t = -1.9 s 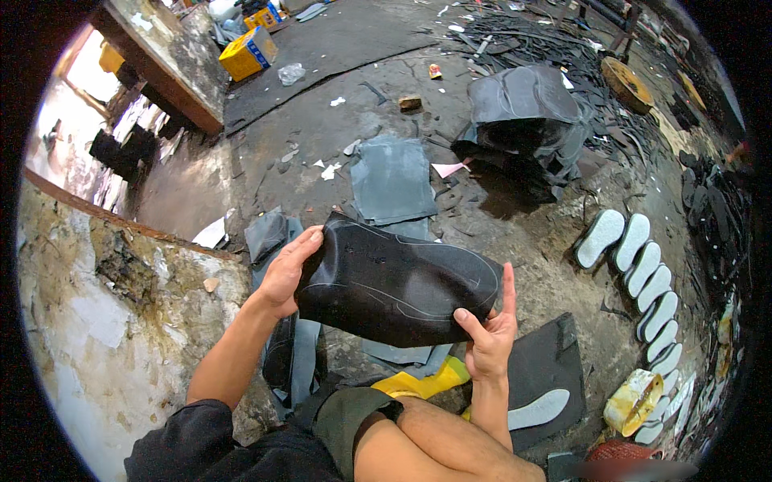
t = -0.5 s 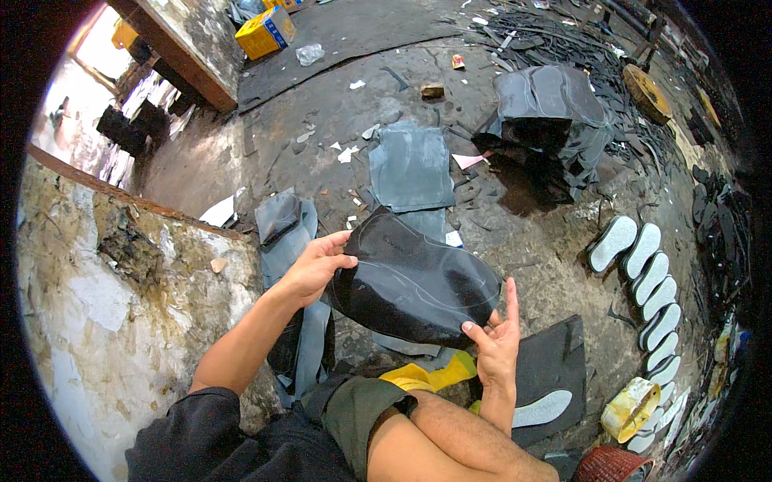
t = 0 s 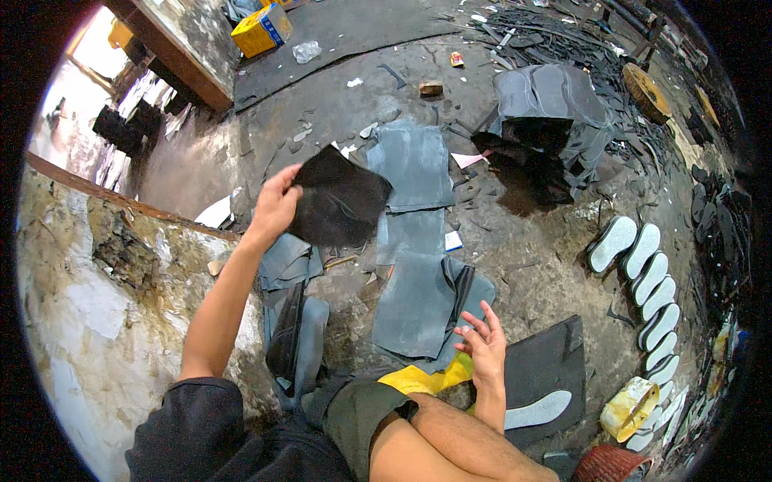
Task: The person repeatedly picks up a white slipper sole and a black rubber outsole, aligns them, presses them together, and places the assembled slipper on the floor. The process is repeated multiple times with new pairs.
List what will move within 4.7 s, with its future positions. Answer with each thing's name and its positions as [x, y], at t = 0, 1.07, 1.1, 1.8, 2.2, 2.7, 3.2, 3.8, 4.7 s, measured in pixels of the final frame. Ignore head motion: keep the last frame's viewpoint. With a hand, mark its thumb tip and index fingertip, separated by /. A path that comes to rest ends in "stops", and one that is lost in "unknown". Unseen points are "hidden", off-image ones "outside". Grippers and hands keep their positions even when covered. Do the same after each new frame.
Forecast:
black and grey rubber sheet: [413, 305] [343, 253] [337, 257] [652, 379] [658, 406] [599, 380] [578, 390] [614, 400] [614, 400]
white slipper sole with dark underside: [537, 411] [537, 411] [537, 411] [537, 411] [537, 411] [537, 411] [555, 475] [569, 394] [554, 393]
left hand: [301, 193]/[312, 172] [328, 270]/[310, 212] [333, 272]/[316, 212] [569, 341]/[580, 323] [586, 353]/[584, 350] [566, 332]/[568, 310] [504, 364]/[528, 325] [532, 349]/[531, 336] [521, 342]/[521, 332]
right hand: [462, 329]/[483, 303] [439, 312]/[447, 291] [437, 308]/[445, 288] [644, 405]/[650, 384] [622, 436]/[620, 433] [581, 401]/[590, 405] [530, 464]/outside [563, 416]/[573, 412] [556, 425]/[559, 418]

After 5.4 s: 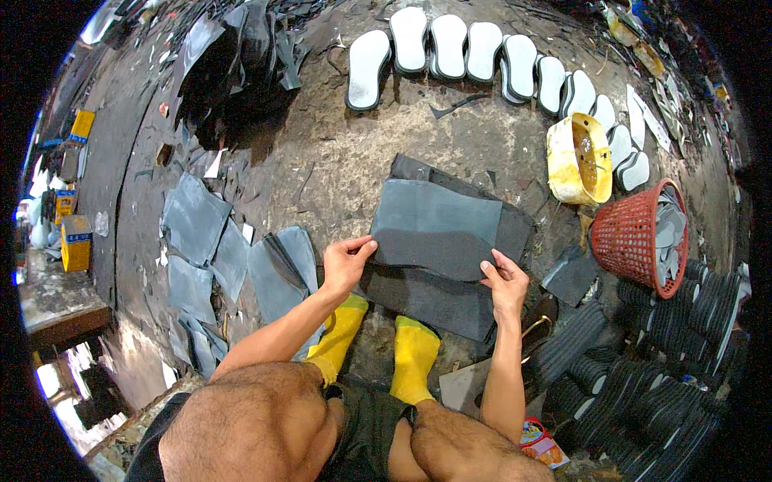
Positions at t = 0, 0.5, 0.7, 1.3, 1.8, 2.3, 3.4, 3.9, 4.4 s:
black and grey rubber sheet: [437, 219] [437, 219] [437, 219] [444, 231] [509, 231] [509, 232] [495, 316] [447, 284] [473, 261]
white slipper sole with dark underside: [432, 253] [431, 253] [444, 254] [441, 256] hidden hidden hidden hidden [466, 239]
left hand: [373, 245]/[370, 239] [382, 250]/[379, 234] [414, 270]/[428, 255] [407, 278]/[420, 260] [383, 207]/[415, 219] [434, 273]/[444, 225] [414, 330]/[440, 278] [425, 300]/[435, 245] [416, 218]/[430, 200]
right hand: [484, 264]/[493, 250] [482, 263]/[490, 249] [483, 264]/[494, 250] [486, 291]/[494, 283] [495, 279]/[487, 260] [493, 271]/[521, 232] [525, 250]/[533, 239] [494, 297]/[517, 215] [441, 327]/[450, 291]

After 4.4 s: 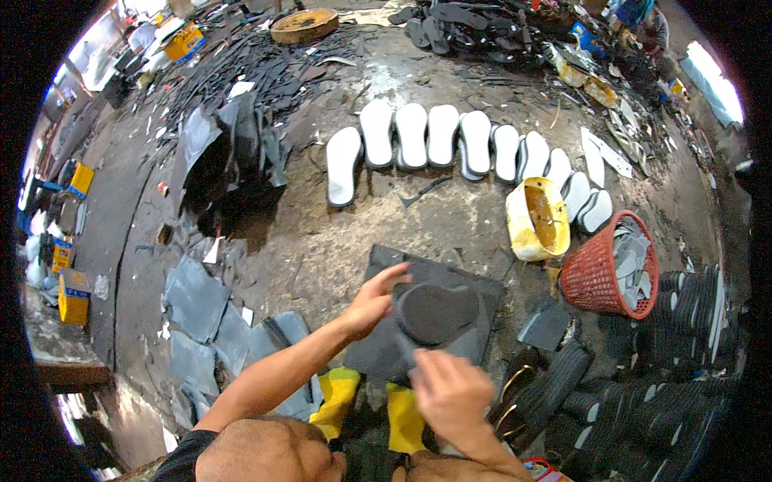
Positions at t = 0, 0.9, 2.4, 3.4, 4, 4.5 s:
black and grey rubber sheet: [444, 329] [421, 321] [421, 321] [421, 321] [421, 321] [470, 306]
white slipper sole with dark underside: [343, 165] [336, 160] [435, 350] [421, 344] [434, 348] hidden
left hand: [394, 299]/[405, 281] [348, 198]/[321, 173] [373, 321]/[386, 305] [371, 334]/[367, 320] [405, 363]/[418, 337] [418, 342]/[424, 304]
right hand: [422, 386]/[425, 356] [394, 228]/[395, 214] [515, 322]/[504, 311] [464, 350]/[473, 338] [498, 351]/[504, 345] [481, 341]/[508, 306]

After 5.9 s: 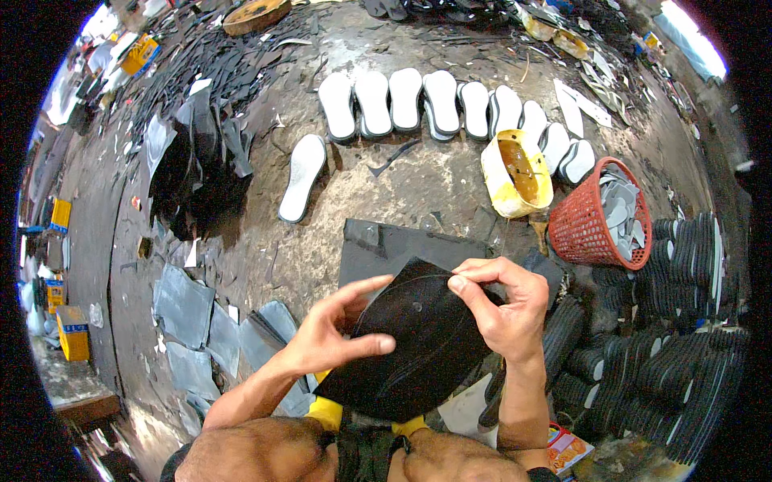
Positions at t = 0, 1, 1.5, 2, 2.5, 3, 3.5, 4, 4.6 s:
black and grey rubber sheet: [410, 341] [411, 285] [421, 283] [423, 285] [325, 158] [166, 151] stops
black and grey rubber sheet: [267, 337] [267, 337] [267, 337] [267, 337] [267, 337] [267, 337] [267, 337] [283, 352] [282, 345]
left hand: [387, 335]/[393, 301] [370, 353]/[371, 318] [382, 312]/[361, 285] [387, 305]/[387, 307] [244, 208]/[261, 199] [205, 309]/[195, 303] [270, 353]/[262, 350] [264, 348]/[257, 342] [258, 347]/[254, 340]
right hand: [456, 279]/[463, 277] [375, 324]/[374, 290] [477, 286]/[496, 275] [477, 293]/[481, 291] [455, 239]/[461, 208] [444, 277]/[453, 252] [312, 375]/[309, 364] [317, 341]/[316, 319] [290, 313]/[293, 305]

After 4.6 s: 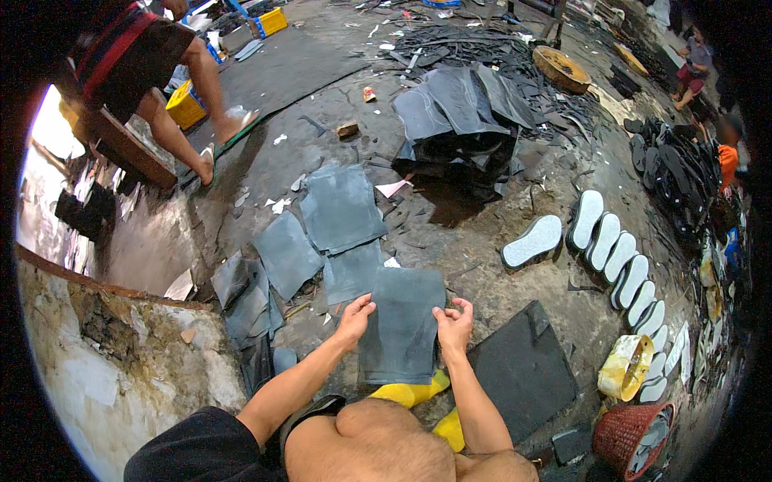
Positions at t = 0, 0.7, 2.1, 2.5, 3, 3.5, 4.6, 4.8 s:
black and grey rubber sheet: [402, 325] [300, 346] [499, 382] [493, 386] stops
white slipper sole with dark underside: [653, 319] [653, 319] [653, 319] [653, 319] [653, 319] [658, 315] [660, 318] [667, 290]
left hand: [374, 304]/[371, 294] [264, 299]/[271, 300] [462, 407]/[491, 391] [475, 381]/[487, 368] [456, 358]/[471, 347] [462, 362]/[479, 352] [642, 324]/[643, 312] [650, 306]/[650, 294]
right hand: [434, 312]/[439, 309] [383, 371]/[390, 348] [524, 401]/[545, 395] [617, 383]/[621, 380] [623, 340]/[644, 310] [645, 328]/[649, 314] [653, 336]/[647, 338] [646, 339]/[646, 340]

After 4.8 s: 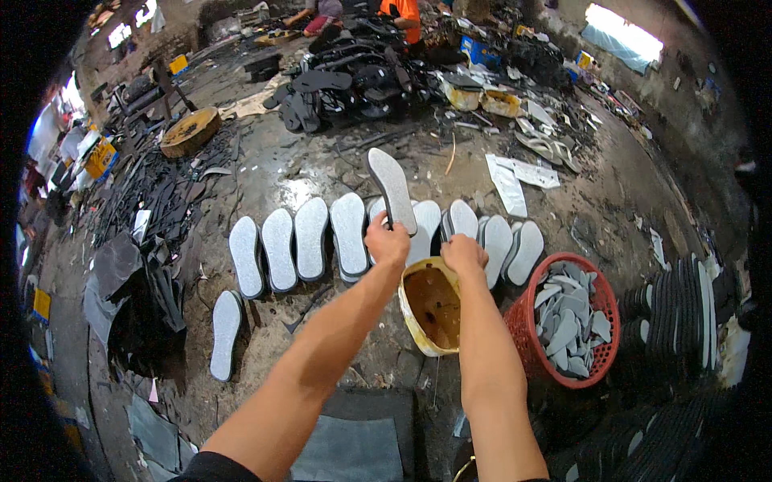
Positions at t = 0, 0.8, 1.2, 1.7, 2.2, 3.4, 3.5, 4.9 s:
black and grey rubber sheet: [347, 449] [347, 449] [347, 449] [347, 449] [347, 449] [331, 448] [334, 448] outside
white slipper sole with dark underside: [392, 190] [238, 399] [322, 456] [355, 457] [355, 459] hidden hidden hidden
left hand: [397, 225]/[387, 214] [121, 356]/[162, 362] [252, 451]/[263, 457] [301, 462]/[297, 454] [301, 462]/[294, 453] [276, 468]/[297, 455] [278, 470]/[298, 457] outside
right hand: [445, 242]/[450, 239] [347, 417]/[343, 377] [383, 436]/[366, 428] [401, 461]/[407, 441] [400, 461]/[406, 443] [355, 475]/[355, 462] [356, 473]/[357, 460] outside/[303, 448]

